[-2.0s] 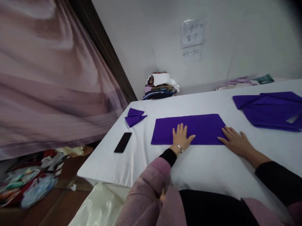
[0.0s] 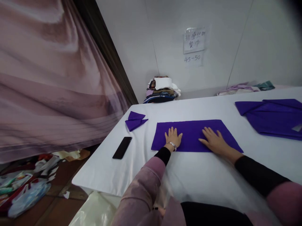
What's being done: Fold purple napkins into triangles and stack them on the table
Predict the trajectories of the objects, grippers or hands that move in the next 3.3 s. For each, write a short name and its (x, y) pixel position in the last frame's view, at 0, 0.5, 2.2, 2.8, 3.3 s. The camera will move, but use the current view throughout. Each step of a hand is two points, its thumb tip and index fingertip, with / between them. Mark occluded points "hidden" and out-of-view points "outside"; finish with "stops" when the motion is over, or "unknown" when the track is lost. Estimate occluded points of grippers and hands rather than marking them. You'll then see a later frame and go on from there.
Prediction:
purple napkin folded into a rectangle: (193, 136) (193, 136) (193, 136) (193, 135) (211, 138)
left hand: (181, 133)/(176, 129) (179, 128)/(174, 124) (156, 152)/(160, 146) (159, 148)/(163, 145) (151, 121)/(150, 120)
right hand: (200, 140)/(202, 131) (189, 128)/(190, 122) (235, 155)/(226, 146) (237, 150)/(226, 146) (267, 102)/(257, 101)

